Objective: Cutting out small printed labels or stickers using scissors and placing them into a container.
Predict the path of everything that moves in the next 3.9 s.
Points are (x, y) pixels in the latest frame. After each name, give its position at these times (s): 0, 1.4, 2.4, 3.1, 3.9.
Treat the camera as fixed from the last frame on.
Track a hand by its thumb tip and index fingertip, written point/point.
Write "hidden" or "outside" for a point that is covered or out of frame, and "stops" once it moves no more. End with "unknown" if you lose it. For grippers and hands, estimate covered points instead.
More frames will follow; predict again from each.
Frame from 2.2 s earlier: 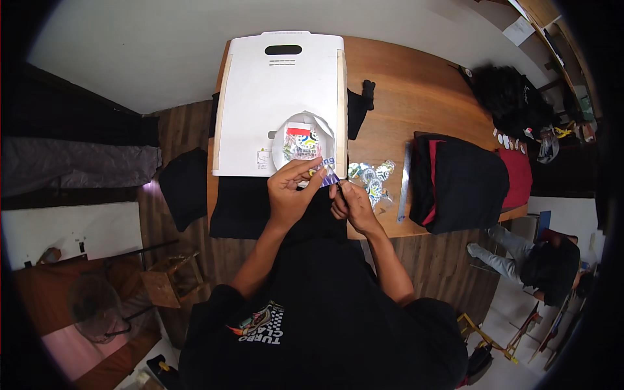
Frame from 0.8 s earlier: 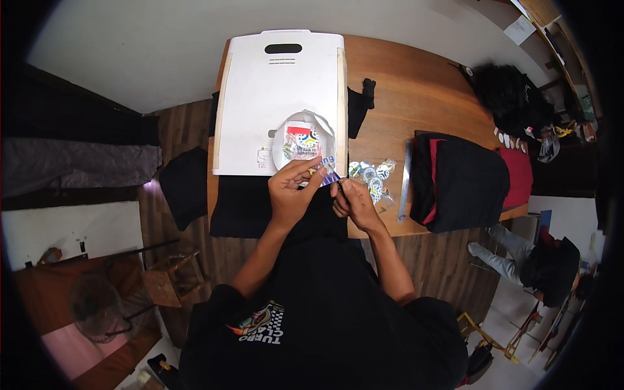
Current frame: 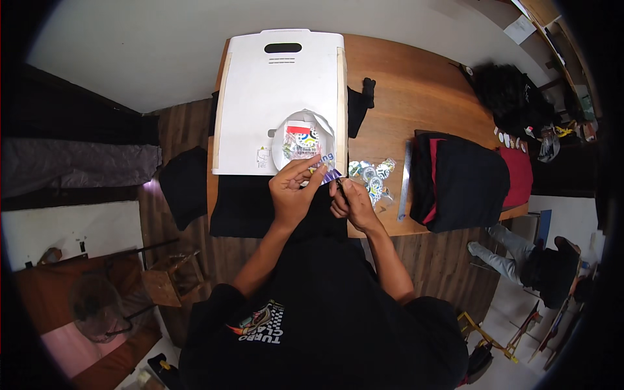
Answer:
small black scissors: (339, 182) (338, 182) (335, 158) (334, 160) (327, 175)
clear label with purple lettering: (327, 168) (326, 167) (310, 159) stops
left hand: (319, 167)/(316, 151) (317, 166)/(314, 149) (297, 155)/(298, 143) stops
right hand: (345, 176)/(329, 192) (343, 177)/(327, 191) (313, 154)/(312, 155) (327, 158)/(319, 160) (330, 177)/(317, 189)

